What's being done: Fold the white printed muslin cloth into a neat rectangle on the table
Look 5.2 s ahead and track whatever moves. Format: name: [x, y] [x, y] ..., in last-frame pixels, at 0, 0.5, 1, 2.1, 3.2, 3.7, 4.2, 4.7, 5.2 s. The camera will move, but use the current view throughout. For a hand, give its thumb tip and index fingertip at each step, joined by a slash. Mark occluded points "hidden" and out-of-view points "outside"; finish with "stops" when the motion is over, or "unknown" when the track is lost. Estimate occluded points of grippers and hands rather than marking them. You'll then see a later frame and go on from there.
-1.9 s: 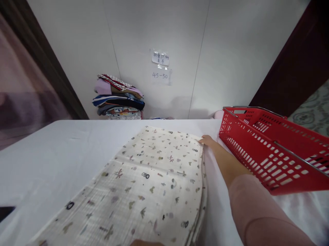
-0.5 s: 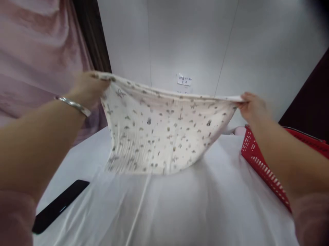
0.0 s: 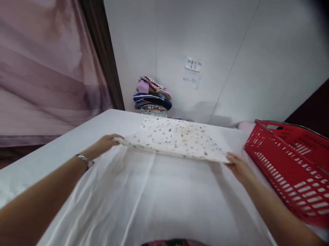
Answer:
white printed muslin cloth: [174, 139] [171, 150] [171, 151] [171, 147] [170, 147] [170, 147] [171, 147] [173, 156] [173, 159]
right hand: [228, 155]/[230, 152] [219, 182]/[219, 180] [215, 196]/[210, 186] [224, 173]/[218, 173] [224, 191]/[217, 186] [226, 193]/[218, 189] [226, 193]/[217, 186] [245, 202]/[234, 198] [183, 198]/[174, 188]

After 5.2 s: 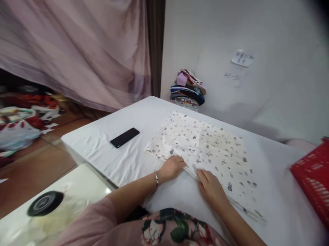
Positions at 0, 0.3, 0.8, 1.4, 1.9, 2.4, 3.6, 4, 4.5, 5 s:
left hand: [184, 169]/[186, 167] [181, 167]/[182, 167] [140, 152]/[142, 149] [147, 147]/[144, 148] [145, 145]/[143, 147] [142, 146]/[142, 142] [164, 142]/[163, 135] [164, 137]/[161, 130] stops
right hand: [203, 182]/[196, 171] [189, 173]/[184, 168] [188, 174]/[181, 169] [189, 175]/[181, 169] [186, 173]/[180, 169] [186, 172]/[181, 170] [213, 149]/[216, 144] [200, 132]/[204, 128] [196, 127]/[200, 125] [191, 123]/[194, 119]

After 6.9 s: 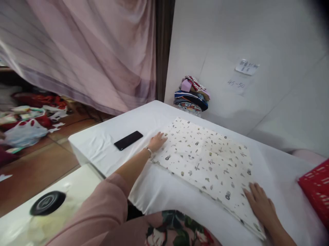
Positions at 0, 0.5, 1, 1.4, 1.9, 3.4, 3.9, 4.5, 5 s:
left hand: [166, 139]/[163, 135] [148, 151]/[146, 148] [145, 148]/[143, 151] [145, 152]/[143, 152] [144, 150]/[141, 155] [144, 153]/[143, 153] [143, 153]/[144, 152] [143, 153]/[143, 153] [143, 153]/[144, 150]

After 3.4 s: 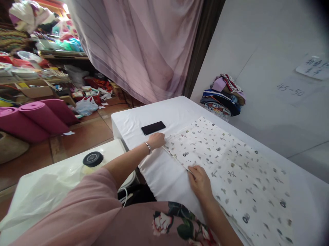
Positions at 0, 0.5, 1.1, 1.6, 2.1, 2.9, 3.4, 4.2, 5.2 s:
white printed muslin cloth: [222, 156] [223, 156] [222, 156] [223, 156] [222, 156] [217, 154] [218, 157] [238, 176] [242, 175]
left hand: [164, 142]/[163, 142] [163, 142]/[164, 142] [163, 141]/[163, 141] [163, 142]/[165, 139] [162, 143]/[164, 139] [165, 141]/[163, 141] [170, 139]/[168, 138] [255, 222]/[257, 222] [266, 228]/[270, 233]
right hand: [191, 173]/[187, 167] [191, 172]/[187, 168] [191, 173]/[187, 168] [191, 173]/[187, 168] [190, 173]/[187, 168] [208, 165]/[211, 154] [207, 160]/[213, 153] [269, 192]/[248, 185] [265, 159]/[264, 156]

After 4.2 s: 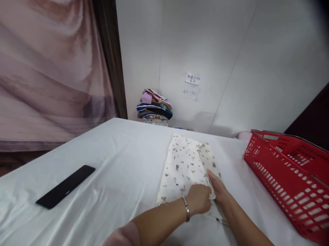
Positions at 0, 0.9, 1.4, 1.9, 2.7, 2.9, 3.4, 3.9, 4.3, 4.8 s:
white printed muslin cloth: [188, 171] [191, 167] [195, 167] stops
left hand: [208, 200]/[210, 198] [213, 199]/[217, 200] [231, 209]/[233, 210] [239, 223]/[241, 216] [189, 171]/[185, 162] stops
right hand: [205, 169]/[195, 173] [197, 144]/[196, 142] [207, 144]/[207, 146] [208, 146]/[211, 142] [197, 151]/[200, 146] [198, 147]/[202, 144] [178, 143]/[181, 138] [175, 142]/[178, 138] [187, 142]/[190, 138] [198, 154]/[200, 149]

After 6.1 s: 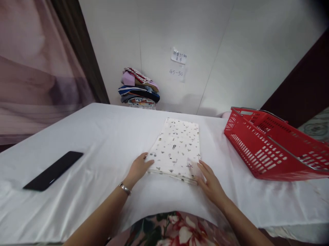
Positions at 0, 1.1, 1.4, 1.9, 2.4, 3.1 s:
left hand: [152, 161]/[148, 155] [140, 171]/[147, 166] [160, 159]/[160, 150] [161, 163]/[160, 153] [161, 165]/[160, 153] [161, 167]/[161, 155]
right hand: [198, 177]/[197, 164] [194, 186]/[187, 178] [182, 170]/[178, 161] [153, 140]/[157, 133] [155, 136]/[160, 131] [160, 124]/[165, 121]

